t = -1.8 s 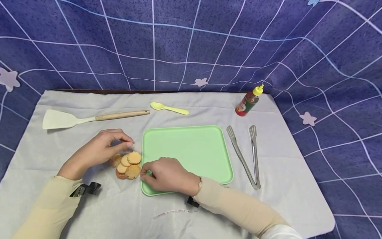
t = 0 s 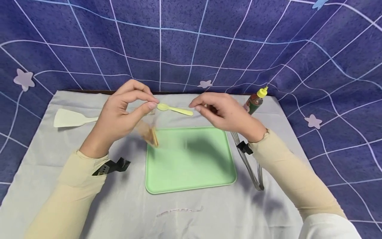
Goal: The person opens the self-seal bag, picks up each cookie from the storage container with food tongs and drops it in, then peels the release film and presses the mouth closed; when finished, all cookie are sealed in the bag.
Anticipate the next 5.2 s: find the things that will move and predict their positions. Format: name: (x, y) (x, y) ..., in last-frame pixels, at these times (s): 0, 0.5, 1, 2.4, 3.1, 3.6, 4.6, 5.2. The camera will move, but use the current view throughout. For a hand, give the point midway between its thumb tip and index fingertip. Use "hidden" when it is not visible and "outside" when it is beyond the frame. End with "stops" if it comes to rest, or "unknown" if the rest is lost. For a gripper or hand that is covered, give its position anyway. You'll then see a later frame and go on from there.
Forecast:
clear self-seal bag of cookies: (153, 129) (174, 152) (180, 131) (176, 130) stops
left hand: (151, 105) (171, 129) (139, 94) (148, 111) (145, 115) (149, 114) (149, 117) (145, 114)
right hand: (189, 107) (172, 129) (181, 116) (201, 110) (206, 111) (202, 111) (201, 115) (201, 114)

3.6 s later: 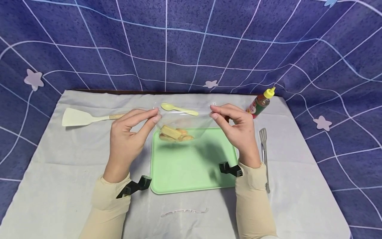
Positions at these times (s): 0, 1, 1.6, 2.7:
clear self-seal bag of cookies: (181, 129) (180, 132) (179, 131) (123, 188)
left hand: (154, 115) (155, 117) (151, 115) (83, 186)
right hand: (208, 112) (207, 116) (207, 115) (154, 175)

